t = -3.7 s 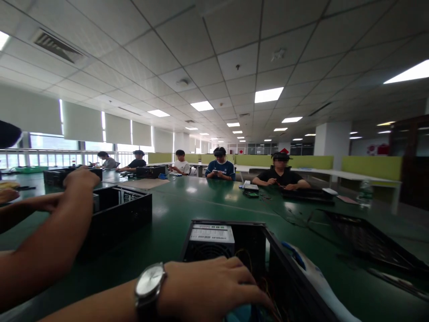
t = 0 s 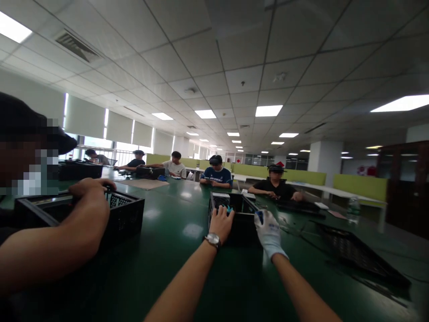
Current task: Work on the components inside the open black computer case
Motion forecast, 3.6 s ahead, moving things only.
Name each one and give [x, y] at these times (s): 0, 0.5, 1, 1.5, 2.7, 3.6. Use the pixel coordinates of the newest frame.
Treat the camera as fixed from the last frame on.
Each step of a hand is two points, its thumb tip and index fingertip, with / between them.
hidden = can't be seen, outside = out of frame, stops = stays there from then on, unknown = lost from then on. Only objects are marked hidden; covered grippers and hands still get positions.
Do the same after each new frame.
open black computer case with blue fan: [235, 219] [235, 210] stops
left hand: [234, 223]/[235, 213] [232, 256]/[234, 253] [233, 261]/[234, 259] [233, 261]/[234, 260] [232, 257]/[235, 253] [236, 210]/[230, 206]
right hand: [254, 213]/[255, 212] [272, 258]/[270, 251] [273, 254]/[270, 245] [271, 256]/[268, 249] [276, 260]/[267, 249] [281, 237]/[282, 238]

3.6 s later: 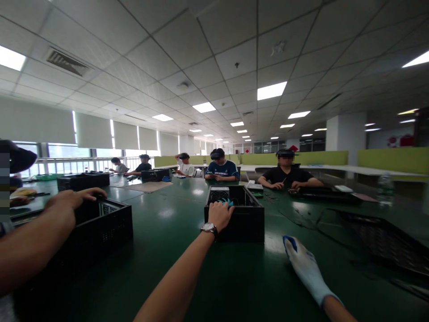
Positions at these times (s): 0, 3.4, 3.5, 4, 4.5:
open black computer case with blue fan: [235, 213] outside outside outside [219, 279]
left hand: [233, 211]/[227, 207] outside/[244, 302] outside/[241, 303] unknown
right hand: [290, 240]/[294, 240] [263, 250]/[261, 242] unknown

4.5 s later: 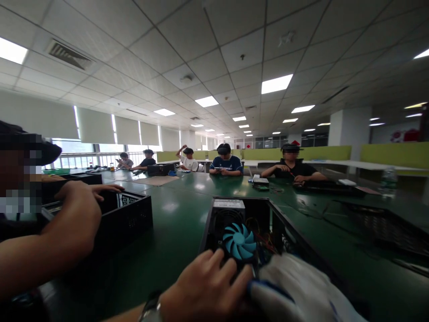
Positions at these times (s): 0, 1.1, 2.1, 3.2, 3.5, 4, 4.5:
open black computer case with blue fan: [249, 250] [242, 206] stops
left hand: [243, 287]/[243, 261] [245, 279]/[259, 280] [244, 277]/[261, 281] [243, 277]/[260, 280] [243, 278]/[260, 279] [249, 230]/[255, 224] [250, 206]/[243, 203]
right hand: [264, 291]/[249, 286] [279, 234]/[281, 237] [278, 237]/[279, 235] [279, 237]/[281, 235] [280, 237]/[281, 234] [282, 234]/[281, 231] [288, 229]/[286, 229]

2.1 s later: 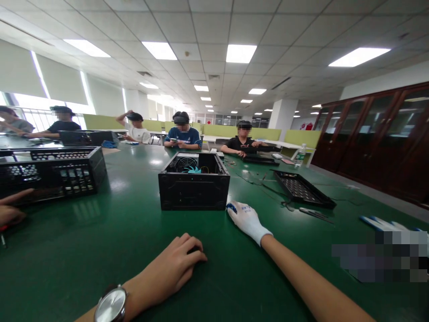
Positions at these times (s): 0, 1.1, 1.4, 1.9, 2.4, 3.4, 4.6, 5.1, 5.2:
open black computer case with blue fan: [194, 182] [194, 182] [194, 182] [194, 182] [197, 183] [190, 281] stops
left hand: [190, 266]/[208, 265] [188, 267]/[208, 264] [189, 267]/[208, 262] [200, 211]/[207, 202] [203, 183]/[196, 180] unknown
right hand: [229, 210]/[230, 208] [230, 209]/[231, 207] [230, 209]/[231, 206] [232, 206]/[232, 203] [238, 201]/[236, 201] [237, 210]/[234, 205] [230, 192]/[231, 195] unknown

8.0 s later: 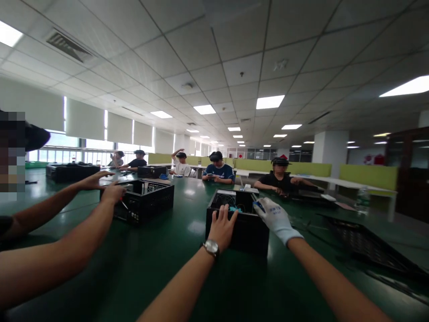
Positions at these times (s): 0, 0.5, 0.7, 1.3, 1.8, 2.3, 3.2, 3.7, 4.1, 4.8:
open black computer case with blue fan: [238, 222] [238, 214] stops
left hand: [234, 224]/[240, 210] [222, 262]/[229, 252] [225, 269]/[233, 264] [223, 269]/[233, 265] [223, 270]/[233, 266] [223, 270]/[233, 266] [240, 224]/[247, 216] [240, 210]/[233, 209] stops
right hand: [257, 202]/[258, 202] [276, 255]/[278, 250] [275, 263]/[275, 255] [274, 258]/[276, 250] [274, 258]/[276, 251] [274, 257]/[277, 250] [275, 254]/[275, 248] [274, 252]/[274, 247] stops

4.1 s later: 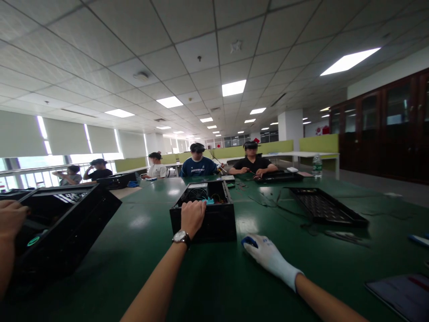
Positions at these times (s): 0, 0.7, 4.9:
open black computer case with blue fan: [204, 211] [204, 212] [204, 267]
right hand: [246, 244]/[248, 237] [246, 242]/[248, 235] [282, 307]/[296, 312]

